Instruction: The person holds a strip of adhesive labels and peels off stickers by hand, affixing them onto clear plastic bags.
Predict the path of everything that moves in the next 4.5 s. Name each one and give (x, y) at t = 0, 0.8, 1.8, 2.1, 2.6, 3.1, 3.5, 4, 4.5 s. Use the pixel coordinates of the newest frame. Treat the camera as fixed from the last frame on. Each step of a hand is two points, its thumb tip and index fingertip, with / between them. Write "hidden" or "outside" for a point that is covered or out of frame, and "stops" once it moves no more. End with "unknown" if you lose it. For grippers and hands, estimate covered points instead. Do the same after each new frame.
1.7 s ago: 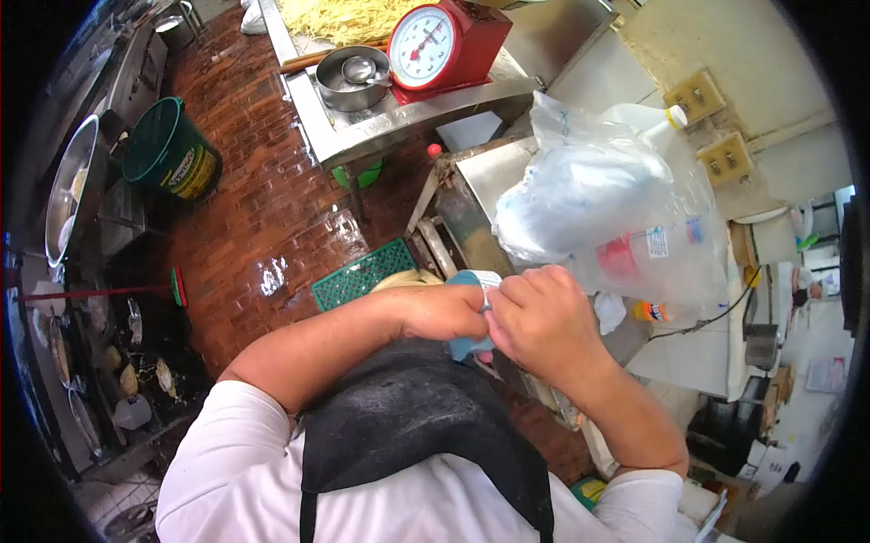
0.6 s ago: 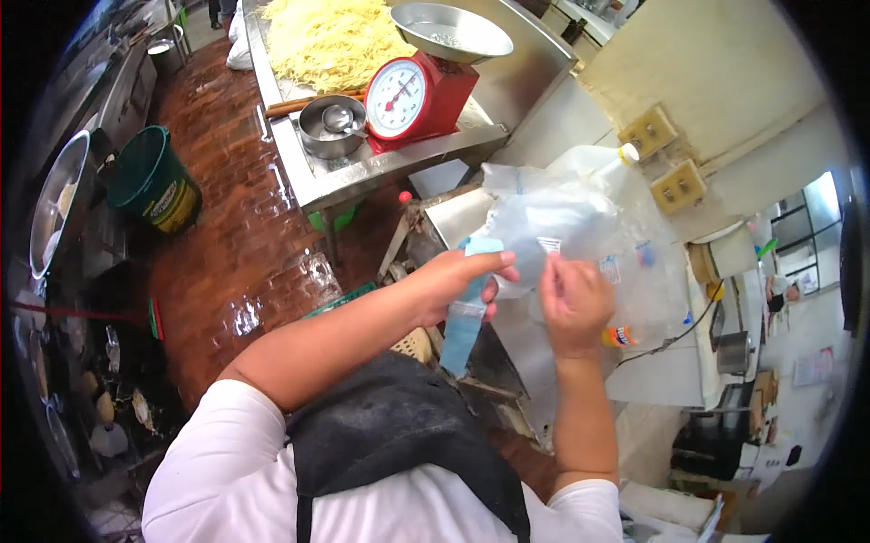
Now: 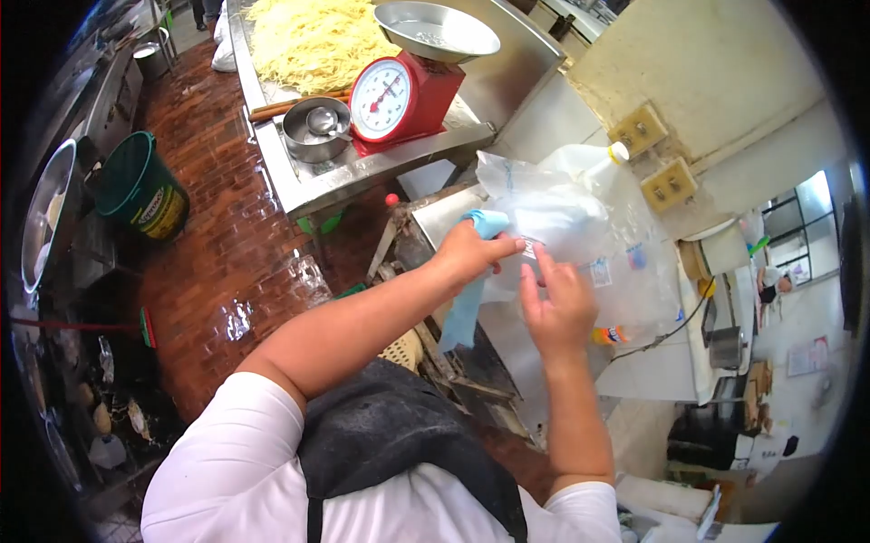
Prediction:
light blue label backing strip: (470, 278) (456, 262) (481, 271) (522, 269) (600, 297) (588, 313) (529, 340) (489, 343) (480, 341)
clear plastic bag: (541, 224) (537, 230) (620, 206) (648, 216) (711, 355) (680, 266) (609, 268) (580, 280) (590, 289)
white printed sticker: (531, 248) (527, 246) hidden hidden hidden hidden (574, 271) hidden hidden
white printed sticker: hidden hidden (481, 274) (518, 252) (607, 257) (590, 320) (533, 336) hidden hidden
left hand: (527, 246)/(509, 245) (494, 238)/(482, 240) (509, 219)/(509, 230) (540, 192)/(537, 204) (624, 321)/(623, 317) (606, 284)/(602, 286) (539, 306)/(540, 308) (506, 314)/(507, 319) (498, 327)/(497, 327)
right hand: (530, 272)/(537, 252) (597, 251)/(614, 231) (720, 164)/(710, 157) (758, 207)/(734, 176) (719, 311)/(708, 282) (680, 246)/(670, 233) (598, 264)/(594, 255) (683, 295)/(667, 278) (578, 307)/(609, 277)

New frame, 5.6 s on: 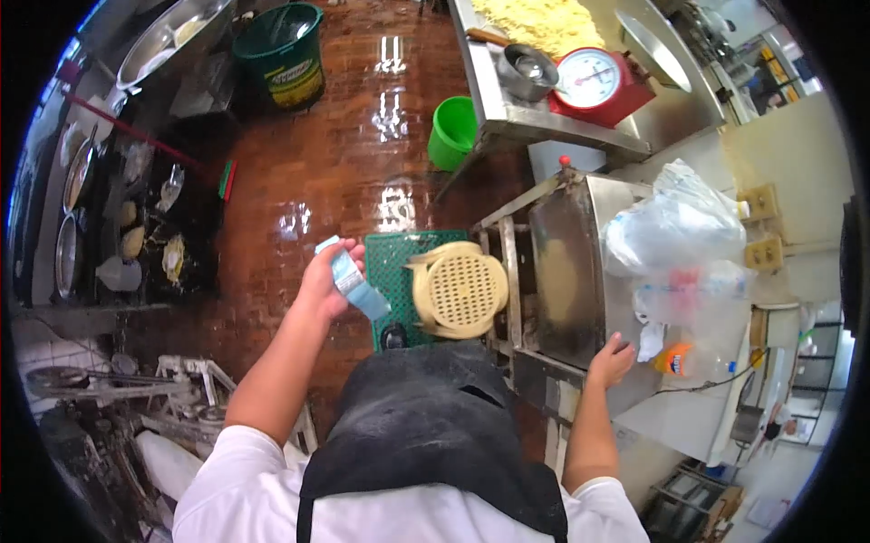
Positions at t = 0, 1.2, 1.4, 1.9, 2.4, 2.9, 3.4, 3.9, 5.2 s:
light blue label backing strip: (351, 278) (284, 328) (309, 326) (290, 343) (319, 334) (456, 257) (557, 191) (567, 166) (585, 201)
white printed sticker: (347, 278) (320, 315) (315, 321) (295, 333) (328, 324) (463, 258) (566, 201) (579, 176) hidden
left hand: (341, 241)/(351, 242) (276, 291)/(287, 289) (294, 283)/(307, 281) (273, 302)/(284, 298) (299, 282)/(325, 269) (458, 196)/(475, 218) (564, 166)/(568, 180) (579, 159)/(580, 181) (600, 178)/(605, 195)
right hand: (616, 335)/(631, 344) (615, 332)/(633, 342) (613, 334)/(631, 344) (614, 335)/(633, 345) (613, 336)/(632, 344) (565, 290)/(564, 281) (577, 201)/(576, 206) (587, 178)/(597, 162) (667, 230)/(674, 232)

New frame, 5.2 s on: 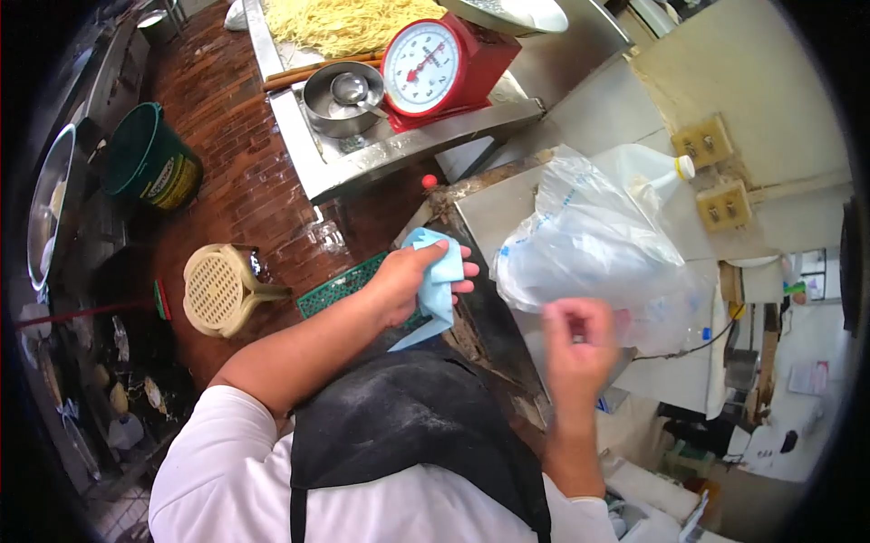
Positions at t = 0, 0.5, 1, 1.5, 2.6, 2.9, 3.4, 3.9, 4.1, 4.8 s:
light blue label backing strip: (435, 282) (509, 285) (533, 242) (525, 242) (487, 280) (517, 247) (647, 393) (660, 364) (625, 358) (580, 350)
clear plastic bag: (585, 244) (585, 244) (608, 245) (604, 246) (652, 283) (710, 297) (766, 330) (744, 289) (695, 292) (650, 286)
left hand: (446, 244)/(465, 253) (522, 240)/(543, 238) (591, 272)/(579, 224) (578, 272)/(567, 224) (527, 241)/(523, 244) (558, 232)/(558, 229) (703, 344)/(689, 374) (689, 301)/(677, 313) (644, 301)/(636, 312) (600, 317)/(593, 319)
right hand: (548, 311)/(559, 310) (605, 286)/(617, 286) (614, 298)/(626, 304) (608, 295)/(657, 277) (753, 281)/(744, 261) (807, 280)/(798, 257) (805, 266)/(792, 242) (785, 245)/(771, 224) (748, 253)/(735, 236) (681, 314)/(677, 310)

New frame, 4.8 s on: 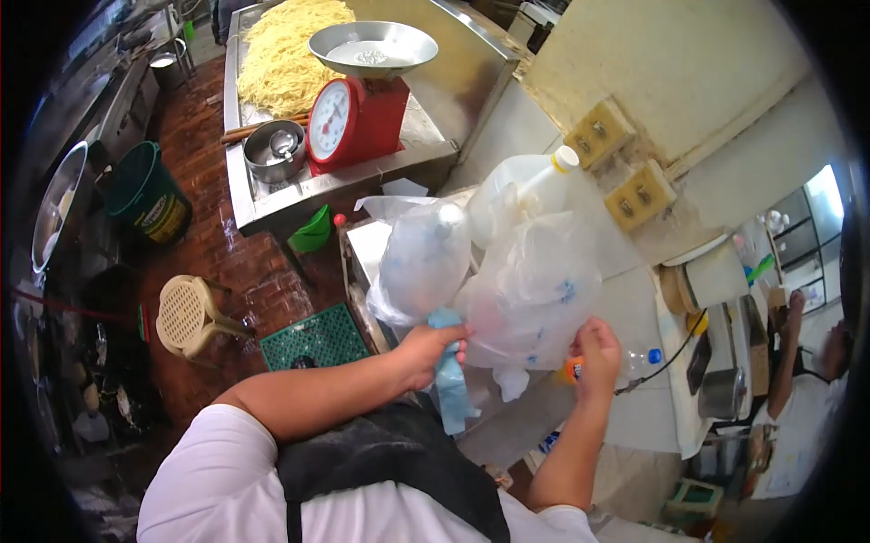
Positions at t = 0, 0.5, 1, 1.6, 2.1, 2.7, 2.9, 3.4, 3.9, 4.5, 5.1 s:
light blue label backing strip: (450, 367) (439, 372) (437, 380) (385, 369) (325, 347) (289, 309) (286, 307) (283, 309) (278, 290) (281, 288) (280, 298)
clear plastic bag: (533, 292) (537, 317) (526, 315) (507, 310) stops
white printed sticker: hidden (535, 331) (530, 312) (516, 304) stops
left hand: (471, 330)/(466, 333) (461, 336)/(456, 339) (450, 327)/(448, 332) (402, 354)/(415, 367) (328, 320)/(350, 334) (294, 294)/(306, 296) (289, 295)/(303, 291) (283, 274)/(306, 278) (265, 254)/(287, 249) (288, 303)/(306, 286) (287, 292)/(299, 278)
right hand: (586, 323)/(583, 320) (534, 341)/(544, 320) (501, 338)/(513, 323) (467, 402)/(463, 404) (352, 344)/(361, 340) outside/(155, 517) outside/(134, 508) (232, 368)/(256, 344) (289, 306)/(296, 298) (290, 285)/(300, 278) (291, 363)/(288, 352)

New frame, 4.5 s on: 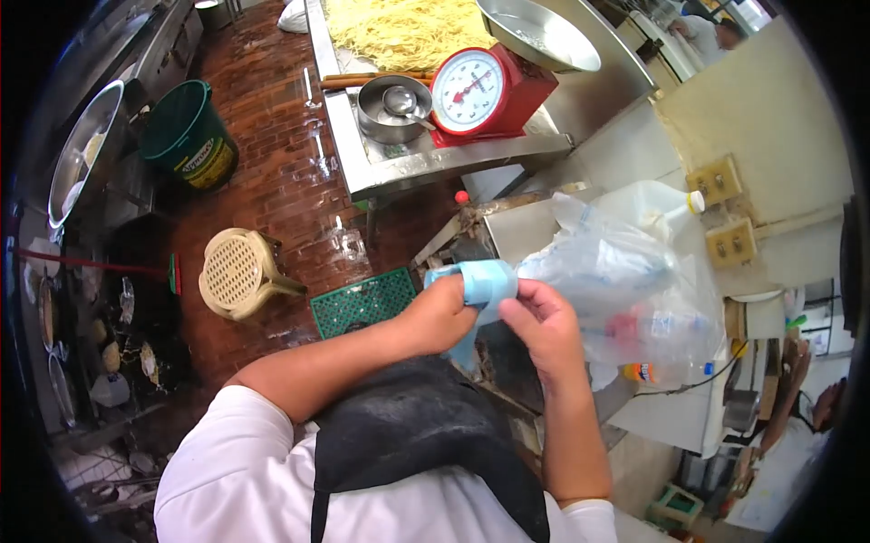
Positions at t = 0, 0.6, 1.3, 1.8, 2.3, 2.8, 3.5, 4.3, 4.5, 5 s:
light blue label backing strip: (478, 292) (464, 299) (459, 330) (465, 329) (470, 327) (475, 322) (459, 324) (550, 306) (567, 303) (582, 268)
clear plastic bag: (601, 258) (601, 258) (601, 258) (601, 258) (601, 258) (601, 258) (601, 258) (607, 267) (609, 261) (619, 267)
white printed sticker: hidden (477, 295) (492, 307) (500, 316) (500, 317) (517, 328) (621, 291) (602, 292) (608, 289) (623, 297)
left hand: (480, 306)/(504, 291) (466, 290)/(481, 277) (458, 307)/(474, 294) (487, 328)/(490, 313) (485, 337)/(493, 325) (469, 328)/(487, 321) (461, 326)/(478, 320) (582, 279)/(581, 264) (604, 278)/(596, 263) (615, 287)/(605, 261)
right hand: (515, 298)/(508, 285) (487, 373)/(483, 361) (494, 328)/(505, 306) (503, 332)/(508, 310) (514, 327)/(513, 319) (535, 328)/(534, 327) (617, 303)/(622, 297) (600, 303)/(600, 315) (606, 300)/(609, 311) (617, 306)/(612, 327)

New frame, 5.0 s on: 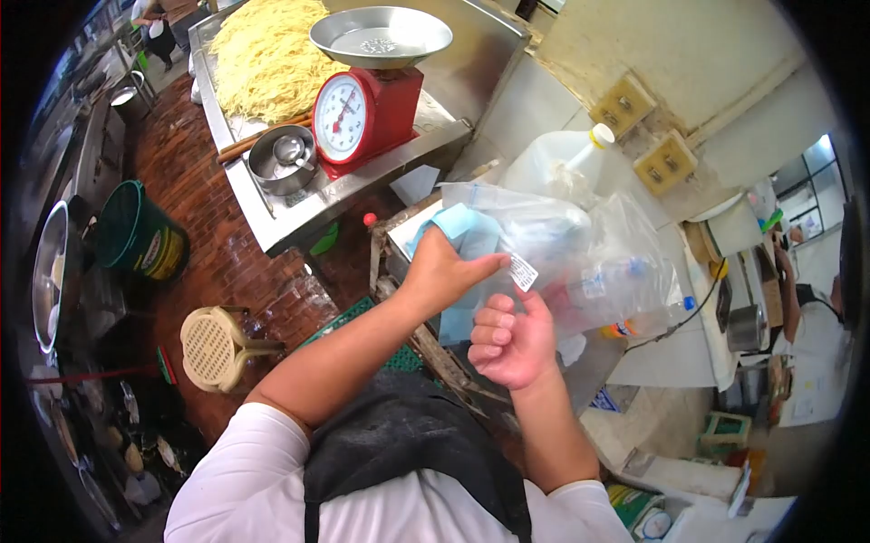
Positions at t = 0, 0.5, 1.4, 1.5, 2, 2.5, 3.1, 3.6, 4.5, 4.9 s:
light blue label backing strip: (462, 258) (468, 239) (465, 243) (463, 241) (412, 271) (408, 298) (413, 331) (578, 360) (528, 352) (514, 361)
clear plastic bag: (527, 238) (531, 245) (527, 264) (526, 262) (499, 252) (533, 251) (582, 363) (661, 421) (589, 277) (592, 287)
white printed sticker: (522, 271) (529, 283) (531, 282) (523, 282) (502, 274) (543, 248) hidden hidden hidden hidden
left hand: (506, 265)/(489, 241) (514, 278)/(489, 239) (510, 279)/(519, 221) (507, 280)/(519, 220) (438, 238)/(437, 208) (438, 265)/(438, 262) (445, 340)/(457, 317) (606, 382)/(619, 351) (538, 322)/(538, 317) (518, 330)/(518, 323)
right hand: (521, 283)/(516, 309) (527, 292)/(517, 330) (538, 286)/(565, 268) (538, 280)/(564, 261) (564, 250)/(576, 238) (590, 219)/(581, 209) (631, 482)/(562, 460) (656, 399)/(606, 381) (613, 254)/(583, 252) (674, 273)/(640, 258)

